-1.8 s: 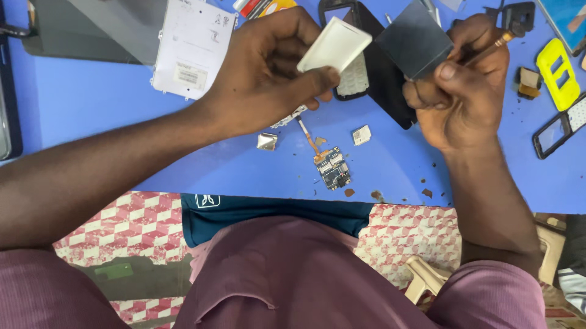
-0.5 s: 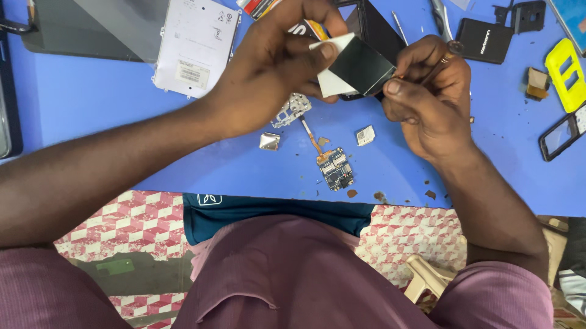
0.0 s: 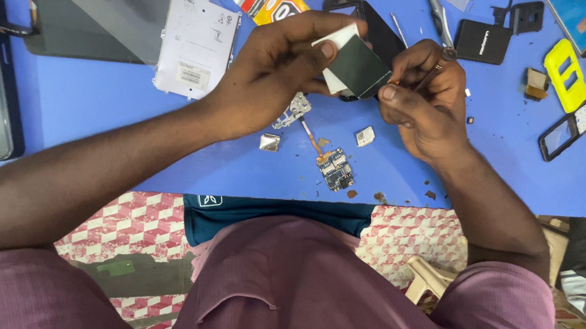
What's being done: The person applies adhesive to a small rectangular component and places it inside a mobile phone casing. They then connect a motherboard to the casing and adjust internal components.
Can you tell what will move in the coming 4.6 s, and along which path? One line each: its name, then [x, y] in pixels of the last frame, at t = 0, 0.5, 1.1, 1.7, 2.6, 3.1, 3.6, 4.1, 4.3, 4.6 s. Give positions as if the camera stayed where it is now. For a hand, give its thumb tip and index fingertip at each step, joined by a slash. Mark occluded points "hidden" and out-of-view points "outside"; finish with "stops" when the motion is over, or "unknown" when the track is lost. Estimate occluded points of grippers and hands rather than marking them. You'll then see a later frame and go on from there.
white display backlight frame: [339, 55] [354, 52] [358, 66] [361, 69] [380, 63] [371, 65] [369, 81] [369, 80] [360, 72] [360, 72]
small dark LCD panel: [359, 66] [359, 64] [361, 74] [360, 72] [378, 64] [370, 66] [368, 83] [364, 88] [360, 73] [360, 74]
thin copper precision screwdriver: [431, 74] [432, 73] [439, 74] [435, 79] [462, 61] [446, 66] [433, 73] [428, 81] [440, 58] [438, 75]
left hand: [325, 52]/[348, 21] [330, 62]/[355, 20] [320, 78]/[343, 40] [318, 75]/[340, 39] [338, 80]/[361, 41] [339, 70]/[354, 58] [342, 85]/[357, 72] [347, 82]/[352, 64] [337, 61]/[346, 52] [336, 69]/[344, 57]
right hand: [388, 91]/[399, 85] [388, 87]/[400, 81] [392, 83]/[400, 78] [389, 84]/[400, 77] [409, 69]/[420, 58] [398, 75]/[402, 73] [390, 100]/[392, 76] [374, 88]/[384, 82] [379, 94]/[398, 66] [379, 81]/[397, 75]

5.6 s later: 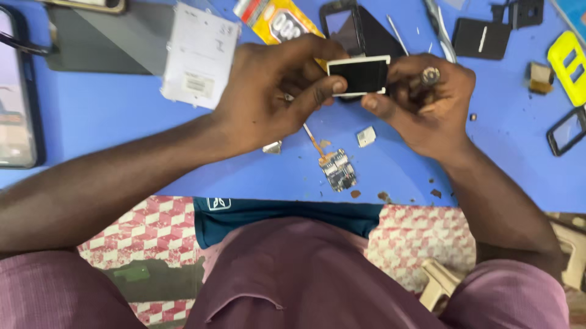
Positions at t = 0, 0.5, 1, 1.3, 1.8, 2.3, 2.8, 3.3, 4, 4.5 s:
white display backlight frame: [358, 76] [360, 80] [355, 76] [356, 91] [358, 119] [458, 24] [350, 34] [349, 44] [355, 55] [356, 65]
small dark LCD panel: [358, 77] [360, 81] [356, 77] [357, 92] [355, 120] hidden hidden hidden hidden hidden
black phone casing with keypad: [344, 44] [344, 44] [344, 44] [344, 44] [344, 44] [344, 44] [344, 44] [350, 70] [370, 72] [370, 71]
yellow T-7000 glue tube: [284, 25] [284, 25] [284, 25] [284, 25] [284, 25] [304, 47] [284, 17] [225, 28] stops
thin copper precision screwdriver: [423, 82] [429, 84] [428, 86] [427, 92] [413, 105] [511, 36] [363, 81] [361, 78] [383, 75] [399, 54]
left hand: [339, 84]/[340, 55] [336, 88]/[348, 65] [333, 80]/[341, 63] [330, 89]/[344, 71] [334, 118]/[349, 100] [312, 73]/[322, 60] [288, 42]/[320, 22] [320, 66]/[331, 22] [333, 85]/[347, 27] [326, 77]/[359, 30]
right hand: [372, 97]/[387, 85] [382, 91]/[390, 75] [374, 90]/[387, 68] [372, 108]/[392, 59] [371, 121]/[381, 108] [450, 36]/[472, 35] [364, 58]/[368, 47] [343, 74]/[355, 52] [364, 82]/[361, 62] [364, 90]/[379, 46]

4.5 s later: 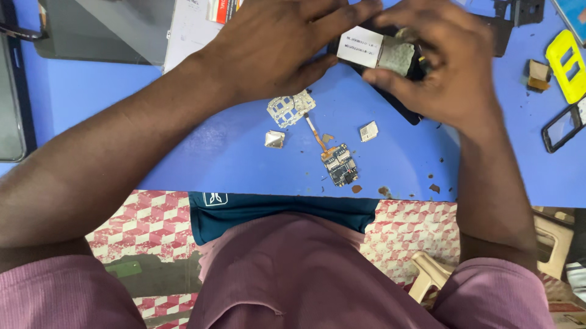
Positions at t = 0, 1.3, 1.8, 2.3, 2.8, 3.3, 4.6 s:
white display backlight frame: [360, 47] [410, 13] [365, 30] [365, 46] [355, 80] [355, 62] [335, 22]
black phone casing with keypad: [375, 50] [411, 32] [367, 47] [366, 58] [355, 85] [365, 70] [347, 31]
yellow T-7000 glue tube: [227, 9] [285, 2] stops
thin copper precision screwdriver: [404, 35] [472, 8] [420, 38] [423, 56] [427, 55] [413, 53] hidden
right hand: [367, 73]/[383, 27] [429, 10]/[445, 10] [381, 57]/[386, 40] [377, 65]/[382, 77] [377, 62]/[378, 58] [369, 71]/[374, 58] [509, 15]/[545, 4]

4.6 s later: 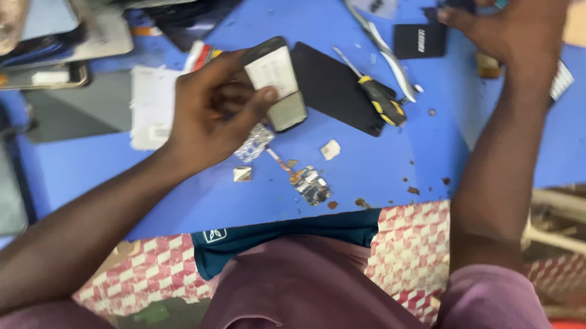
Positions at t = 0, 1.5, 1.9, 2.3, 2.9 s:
white display backlight frame: [272, 74] [313, 89] hidden hidden hidden
black phone casing with keypad: [276, 84] [303, 76] [310, 95] [309, 104] [311, 111]
thin copper precision screwdriver: hidden [366, 83] [379, 97] [376, 112] [379, 115]
left hand: [271, 94]/[270, 55] [295, 112]/[291, 53] [304, 130]/[288, 69] [301, 139]/[292, 79] [298, 141]/[301, 76]
right hand: [455, 23]/[485, 7] [298, 110]/[328, 56] [311, 124]/[332, 65] [312, 134]/[329, 77] [312, 141]/[331, 83]

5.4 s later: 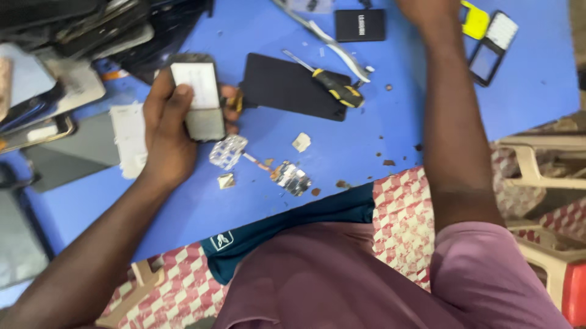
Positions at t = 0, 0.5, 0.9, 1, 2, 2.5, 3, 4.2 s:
white display backlight frame: [195, 84] [192, 72] [192, 73] [190, 82] [201, 78] [197, 74] [202, 71] [206, 76]
black phone casing with keypad: [199, 98] [196, 87] [197, 89] [193, 97] [202, 92] [200, 89] [205, 86] [208, 89]
small motherboard with orange flex cable: [292, 178] [292, 178] [292, 178] [292, 178] [292, 178] [292, 178] [292, 178] [368, 135]
left hand: [185, 83]/[205, 72] [178, 72]/[197, 56] [184, 77]/[198, 57] [180, 80]/[194, 58] [187, 80]/[197, 54] [184, 75]/[199, 54] [187, 74]/[200, 54] [207, 92]/[188, 50]

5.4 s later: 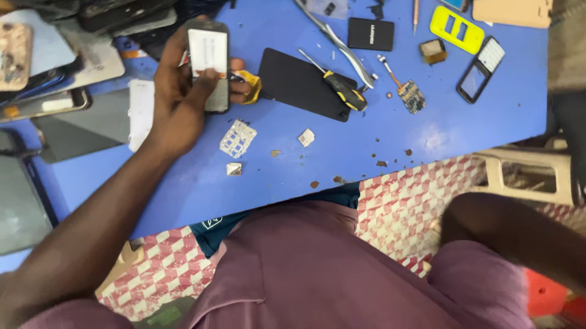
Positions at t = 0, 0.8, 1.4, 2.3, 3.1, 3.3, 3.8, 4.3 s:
white display backlight frame: [209, 53] [210, 42] [210, 52] [217, 51] [230, 59] [233, 58] [239, 63] [235, 57]
black phone casing with keypad: [210, 67] [212, 59] [211, 67] [218, 66] [232, 72] [235, 72] [241, 76] [238, 71]
small motherboard with orange flex cable: [411, 97] [411, 97] [417, 96] [419, 106] [312, 95] [280, 98] [267, 105] [255, 109]
left hand: [214, 70]/[203, 22] [202, 65]/[196, 18] [210, 68]/[199, 26] [221, 73]/[205, 18] [231, 74]/[231, 40] [234, 74]/[233, 39] [241, 77]/[237, 41] [239, 75]/[231, 35]
right hand: [473, 151]/[511, 123] [448, 134]/[478, 92] [407, 113]/[436, 67] [413, 107]/[424, 87] [309, 98]/[322, 69] [281, 100]/[291, 70] [265, 102]/[270, 71] [257, 108]/[258, 80]

